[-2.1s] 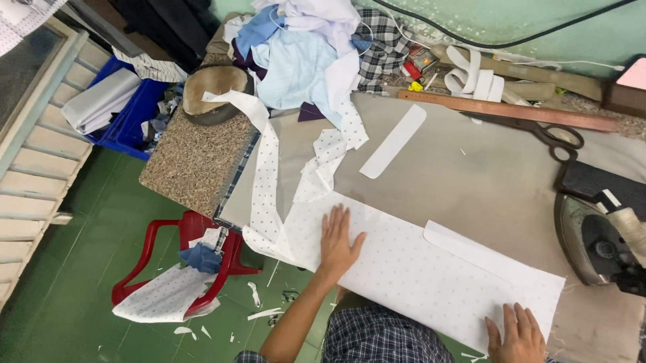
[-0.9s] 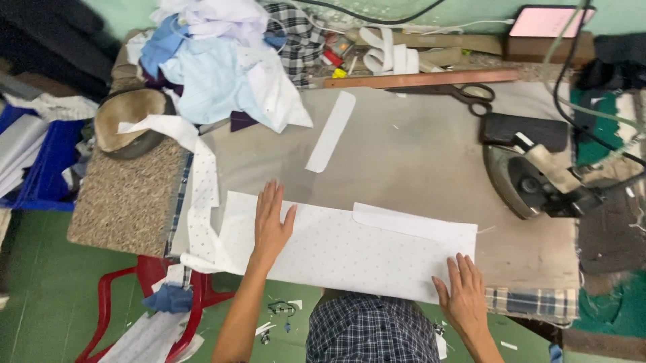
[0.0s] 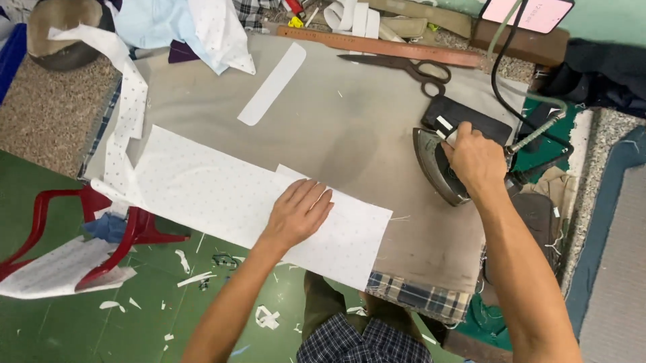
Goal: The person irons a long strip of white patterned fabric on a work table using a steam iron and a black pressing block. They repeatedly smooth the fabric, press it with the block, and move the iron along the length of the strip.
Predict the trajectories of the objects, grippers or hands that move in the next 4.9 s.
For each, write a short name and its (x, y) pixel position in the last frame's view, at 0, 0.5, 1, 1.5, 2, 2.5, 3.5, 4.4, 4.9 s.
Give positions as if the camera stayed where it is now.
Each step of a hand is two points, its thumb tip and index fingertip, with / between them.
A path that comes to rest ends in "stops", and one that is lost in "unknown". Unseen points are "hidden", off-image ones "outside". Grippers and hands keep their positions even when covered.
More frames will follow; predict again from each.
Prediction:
steam iron: (452, 164) (471, 204) (516, 298) (508, 249) (442, 206) (443, 205) (449, 191) (443, 185) (442, 178)
white interfacing strip: (335, 198) (335, 198) (335, 198) (335, 198) (335, 199) (331, 213) stops
left hand: (332, 203)/(333, 193) (368, 235)/(363, 213) (447, 202)/(432, 172) (371, 287)/(376, 277) (340, 225)/(336, 196) (355, 248)/(345, 216) (360, 243)/(348, 211) (349, 331)/(376, 310) (339, 245)/(333, 213)
right hand: (445, 149)/(465, 140) (463, 187)/(485, 176) (516, 275)/(536, 276) (507, 236)/(532, 237) (438, 196)/(461, 187) (437, 196)/(461, 186) (443, 176)/(470, 173) (442, 174)/(470, 169) (445, 192)/(472, 169)

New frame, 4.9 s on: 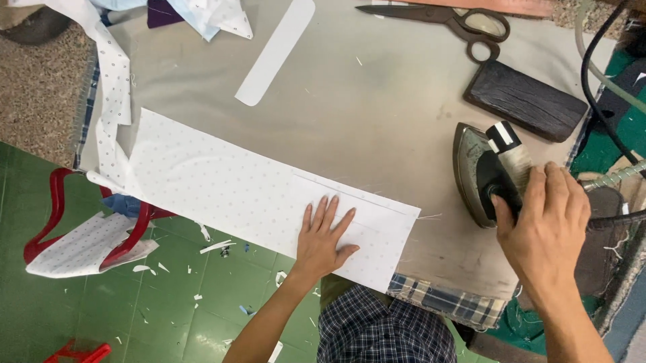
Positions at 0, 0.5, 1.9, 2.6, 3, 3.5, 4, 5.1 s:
steam iron: (493, 176) (493, 175) (488, 178) (493, 182) (488, 219) stops
right hand: (496, 195)/(537, 168) (494, 219)/(541, 189) (492, 224)/(535, 188) (499, 172)/(530, 148) (494, 219)/(527, 194) (494, 219)/(526, 193) (506, 262)/(521, 242) (500, 259)/(522, 238)

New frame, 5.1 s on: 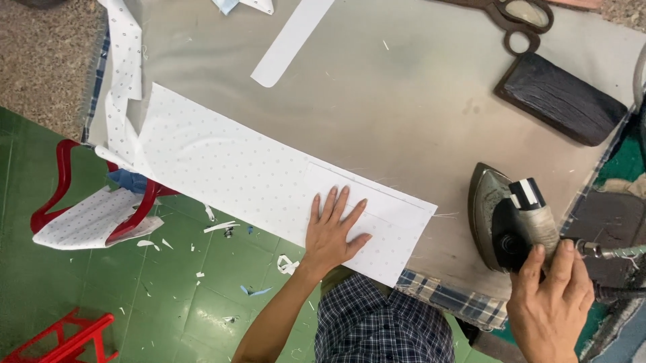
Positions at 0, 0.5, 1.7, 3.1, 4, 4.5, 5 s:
steam iron: (510, 220) (510, 220) (463, 224) (440, 229) (409, 215) (411, 215) (438, 229)
left hand: (371, 234)/(365, 199) (371, 233)/(365, 199) (368, 232)/(362, 198) (367, 231)/(362, 197) (357, 228)/(341, 191) (341, 223)/(322, 188) (352, 225)/(337, 188)
right hand: (513, 264)/(541, 245) (517, 263)/(539, 247) (466, 240)/(486, 203) (433, 255)/(460, 222) (395, 234)/(424, 217) (391, 233)/(421, 218) (417, 247)/(448, 238)

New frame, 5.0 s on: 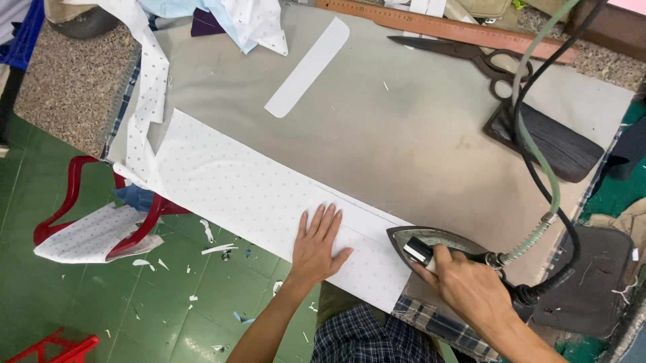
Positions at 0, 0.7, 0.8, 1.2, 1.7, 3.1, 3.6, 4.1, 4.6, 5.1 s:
steam iron: (436, 254) (430, 255) (418, 247) (389, 228) (386, 226) (355, 210) (355, 214) (317, 201) (326, 203) (328, 199)
black pressing block: (545, 141) (545, 141) (545, 141) (545, 141) (545, 141) (545, 141) (545, 141) (545, 141) (545, 141) (530, 153)
left hand: (353, 247)/(341, 211) (351, 244)/(339, 209) (351, 244)/(339, 209) (345, 245)/(333, 210) (333, 239)/(321, 203) (327, 234)/(309, 201) (323, 232)/(307, 200) (323, 242)/(292, 214) (500, 252)/(506, 221) (593, 174)/(601, 111)
right hand: (415, 271)/(445, 264) (413, 271)/(441, 261) (398, 262)/(428, 249) (374, 243)/(398, 225) (378, 243)/(396, 220) (346, 221)/(371, 209) (345, 227)/(368, 207) (306, 211)/(325, 190) (305, 208)/(325, 195) (304, 203)/(328, 194)

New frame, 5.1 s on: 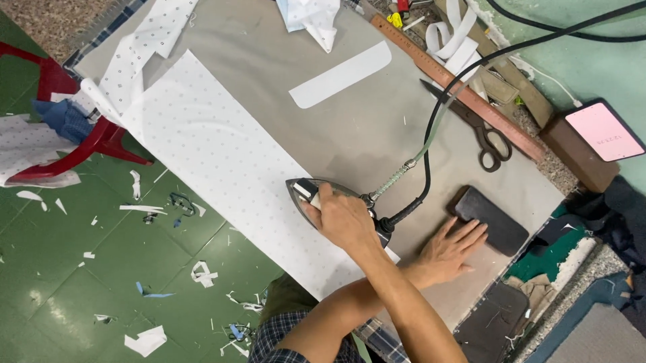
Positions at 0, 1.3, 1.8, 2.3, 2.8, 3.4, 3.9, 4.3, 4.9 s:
steam iron: (328, 207) (326, 219) (311, 211) (317, 216) (312, 222) (312, 223) (316, 226) stops
black pressing block: (490, 220) (407, 256) (389, 258) (387, 260) (389, 258) (390, 258) (387, 266) (387, 266) (385, 276)
left hand: (550, 256)/(569, 214) (309, 279)/(297, 270) (399, 304)/(413, 270) (404, 307)/(410, 266) (404, 305)/(415, 265) (405, 301)/(417, 261) (412, 302)/(414, 267) (411, 296)/(411, 262) (413, 307)/(405, 272)
right hand: (305, 203)/(328, 202) (309, 203)/(328, 192) (294, 194)/(314, 187) (298, 201)/(313, 193) (294, 204)/(317, 196) (295, 205)/(316, 196) (294, 205)/(311, 199) (295, 205)/(320, 203) (296, 207)/(320, 199)

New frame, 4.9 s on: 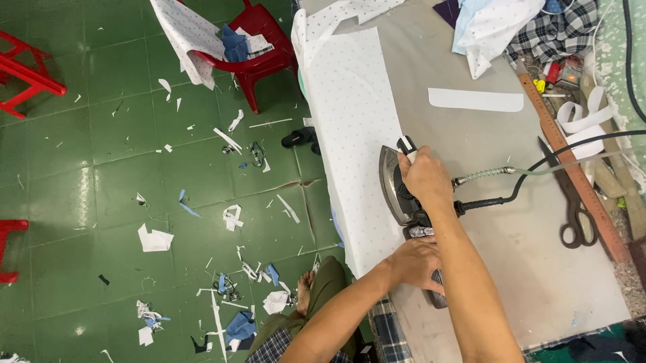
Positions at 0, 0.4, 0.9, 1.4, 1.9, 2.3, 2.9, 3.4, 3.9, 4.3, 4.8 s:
steam iron: (404, 186) (403, 187) (404, 187) (404, 184) (405, 184) (407, 183) (398, 173) (393, 155) (389, 147) (388, 142) (389, 139)
left hand: (446, 301)/(451, 272) (411, 252)/(407, 251) (405, 227)/(400, 229) (421, 260)/(404, 222) (436, 272)/(432, 231) (446, 318)/(458, 275) (415, 288)/(451, 274) (412, 292)/(447, 270) stops
right hand: (400, 155)/(418, 164) (400, 156)/(417, 165) (399, 157)/(416, 165) (399, 153)/(416, 165) (400, 153)/(417, 163) (401, 152)/(420, 165) (394, 149)/(414, 159) (389, 132)/(411, 139) (388, 123)/(409, 130) (386, 118)/(408, 125) (386, 111)/(405, 119)

